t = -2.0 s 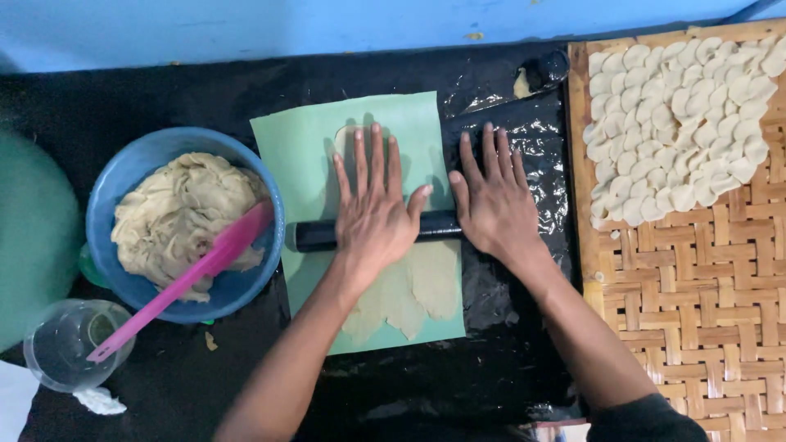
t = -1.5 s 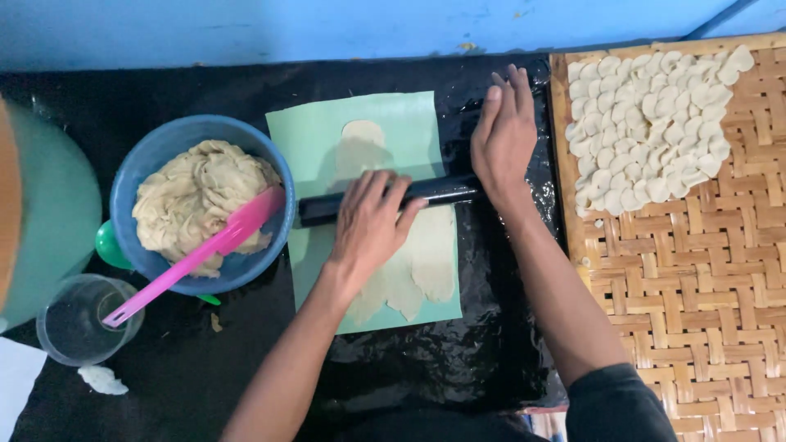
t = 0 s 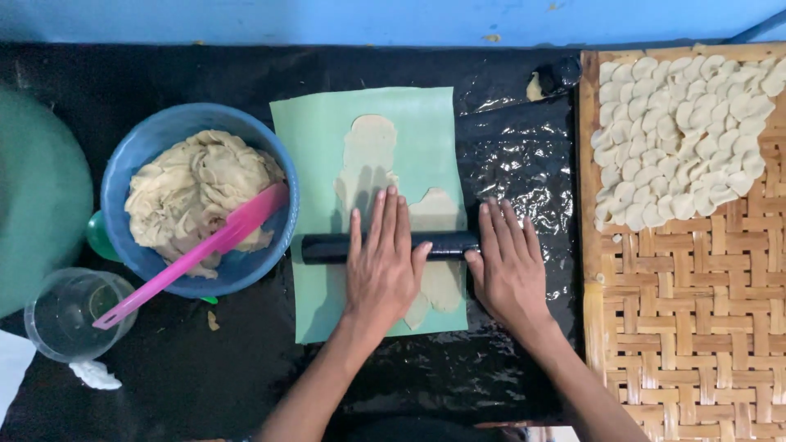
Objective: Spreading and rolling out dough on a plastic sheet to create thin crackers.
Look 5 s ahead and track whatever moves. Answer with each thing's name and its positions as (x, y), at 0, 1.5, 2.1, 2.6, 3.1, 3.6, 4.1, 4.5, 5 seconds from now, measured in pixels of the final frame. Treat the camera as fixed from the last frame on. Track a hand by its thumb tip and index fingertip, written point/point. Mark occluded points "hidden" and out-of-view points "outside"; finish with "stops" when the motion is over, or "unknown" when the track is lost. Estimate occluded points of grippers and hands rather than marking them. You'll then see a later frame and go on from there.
black rolling pin: (418, 247) (429, 210) (428, 236) (428, 215) (430, 257) (433, 244) (435, 260) (439, 294) (389, 340)
green plastic sheet with flattened dough: (373, 214) (389, 166) (395, 158) stops
left hand: (428, 242)/(400, 198) (423, 229)/(423, 194) (430, 244)/(410, 190) (432, 193)/(411, 146) (414, 289)/(408, 242) (419, 237)/(410, 196) (406, 287)/(393, 236) (406, 328)/(397, 288) (360, 371)/(345, 334)
right hand: (473, 248)/(487, 206) (472, 110)/(494, 72) (482, 221)/(509, 178) (485, 183)/(514, 145) (476, 284)/(506, 248) (503, 255)/(510, 229) (484, 287)/(516, 250) (496, 339)/(512, 319) (529, 274)/(498, 276)

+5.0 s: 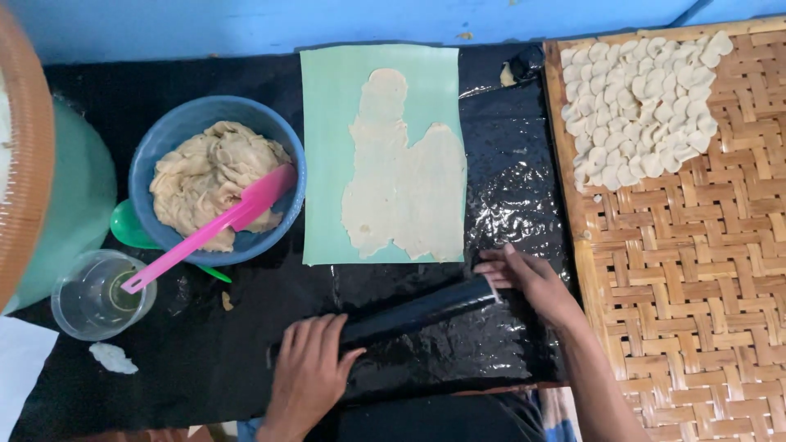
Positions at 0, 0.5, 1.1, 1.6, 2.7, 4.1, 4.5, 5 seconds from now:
black rolling pin: (387, 323) (317, 222) (430, 253) (422, 204) (414, 204) (414, 204) (414, 204) (455, 179)
green plastic sheet with flattened dough: (383, 156) (386, 153) (411, 240) stops
pink spatula: (215, 227) (215, 227) (215, 227) (215, 227) (131, 287) (187, 237) (203, 238) (311, 245)
small lump of dough: hidden hidden hidden hidden hidden (263, 210) (254, 187) (362, 200)
left hand: (361, 353)/(345, 319) (306, 289)/(275, 268) (403, 280)/(403, 243) (394, 218)/(377, 176) (154, 280)/(156, 261) (221, 219)/(192, 247) (211, 217)/(189, 260) (316, 235)/(301, 281)
right hand: (509, 247)/(482, 256) (431, 253)/(418, 258) (474, 329)/(476, 301) (460, 167)/(469, 129) (305, 218)/(314, 185) (291, 186)/(304, 151) (363, 187)/(357, 157) (471, 207)/(465, 163)

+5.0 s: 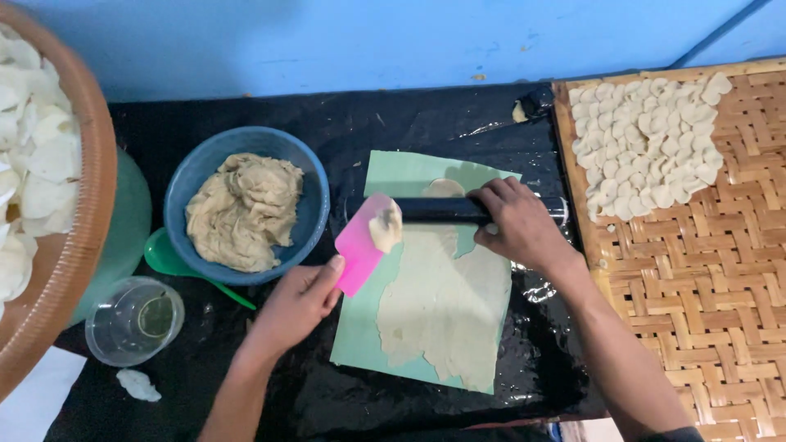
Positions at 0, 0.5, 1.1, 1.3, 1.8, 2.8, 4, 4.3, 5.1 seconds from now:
black rolling pin: (467, 210) (537, 179) (538, 198) (507, 183) (480, 169) (486, 178) (454, 226) (454, 214) (461, 273)
green plastic sheet with flattened dough: (430, 270) (430, 270) (430, 270) (430, 270) (435, 268) (445, 254) stops
pink spatula: (334, 273) (421, 281) (376, 272) (332, 288) (395, 303) (336, 284) (324, 266) stops
small lump of dough: (386, 228) (454, 237) (461, 239) stops
left hand: (340, 263)/(323, 307) (420, 306)/(420, 254) (379, 289)/(366, 243) (337, 302)/(323, 286) (396, 315)/(387, 281) (353, 294)/(331, 256) (442, 213)/(421, 179) (439, 228)/(427, 193) (439, 293)/(440, 258)
right hand: (482, 237)/(475, 196) (561, 243)/(573, 210) (525, 231)/(553, 213) (498, 217)/(525, 194) (477, 201)/(499, 169) (492, 223)/(496, 175) (480, 198)/(479, 166) (473, 186)/(460, 156) (495, 267)/(501, 236)

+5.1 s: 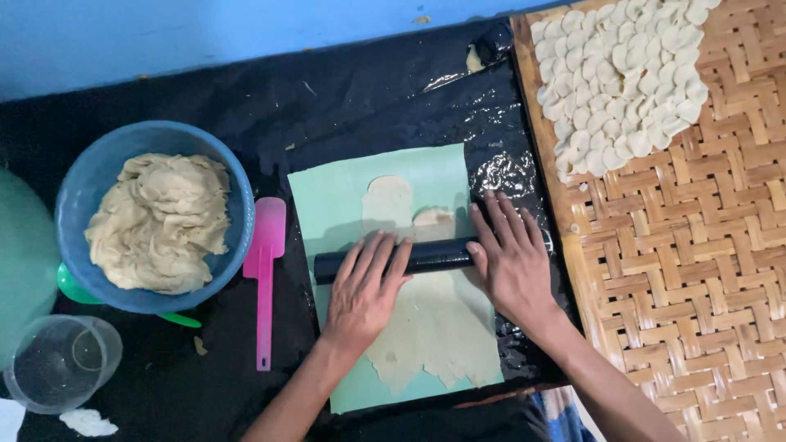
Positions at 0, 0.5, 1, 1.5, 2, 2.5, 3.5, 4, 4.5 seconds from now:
black rolling pin: (432, 257) (429, 241) (425, 262) (424, 267) (429, 249) (423, 218) (428, 226) (416, 182) (422, 215)
left hand: (409, 279)/(407, 242) (421, 229)/(393, 175) (415, 253)/(389, 205) (415, 280)/(396, 226) (410, 254)/(394, 207) (418, 167)/(376, 117) (411, 250)/(404, 206) (407, 142)/(377, 95) (415, 238)/(400, 194)
right hand: (471, 244)/(476, 207) (469, 194)/(488, 150) (467, 239)/(477, 194) (463, 254)/(483, 206) (465, 249)/(478, 209) (454, 159)/(456, 123) (470, 211)/(476, 172) (461, 117)/(474, 86) (477, 182)/(482, 166)

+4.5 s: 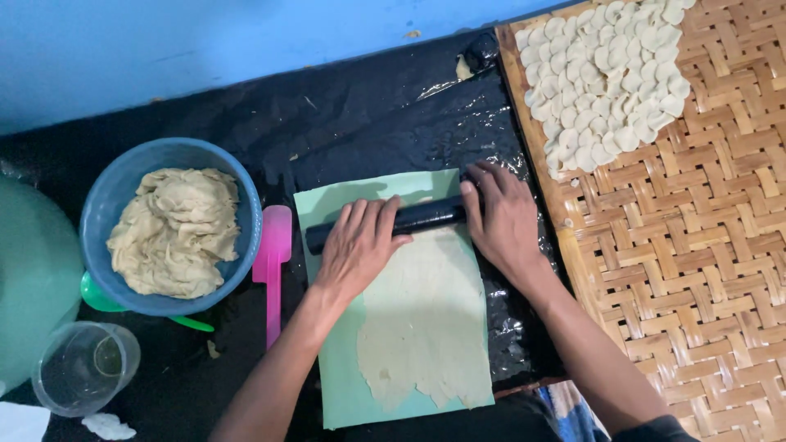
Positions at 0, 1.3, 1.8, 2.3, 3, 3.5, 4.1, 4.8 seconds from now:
black rolling pin: (415, 219) (414, 181) (417, 215) (405, 162) (411, 126) (400, 162) (393, 166) (412, 195)
left hand: (410, 241)/(393, 198) (400, 117)/(358, 73) (408, 235)/(403, 198) (403, 124)/(365, 77) (396, 168)/(370, 130) (395, 191)/(371, 155) (396, 186)/(391, 136) (391, 216)/(386, 179)
right hand: (467, 184)/(472, 168) (459, 94)/(470, 63) (475, 193)/(476, 171) (449, 116)/(455, 83) (505, 120)/(514, 101) (487, 127)/(482, 120) (436, 119)/(440, 76) (477, 194)/(479, 160)

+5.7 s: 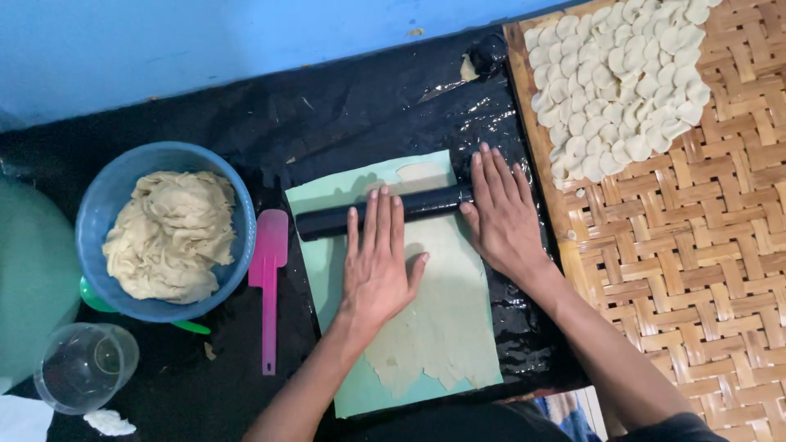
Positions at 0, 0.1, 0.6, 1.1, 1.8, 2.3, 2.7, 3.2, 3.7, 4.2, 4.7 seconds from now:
black rolling pin: (409, 206) (413, 214) (419, 232) (421, 215) (436, 296) (423, 237) (428, 283) (414, 232) (410, 268) (403, 221) (408, 231)
left hand: (426, 254)/(392, 196) (429, 268)/(397, 211) (411, 249)/(402, 215) (437, 231)/(396, 175) (429, 323)/(421, 282) (424, 200)/(392, 152) (414, 311)/(424, 272) (426, 205)/(391, 159) (433, 315)/(410, 267) (424, 201)/(386, 162) (440, 241)/(390, 183)
right hand: (465, 202)/(479, 154) (470, 220)/(484, 172) (490, 219)/(491, 201) (470, 184)/(482, 140) (496, 309)/(503, 275) (464, 193)/(478, 150) (471, 285)/(501, 234) (450, 200)/(464, 155) (456, 270)/(479, 221) (450, 206)/(461, 161) (453, 222)/(461, 177)

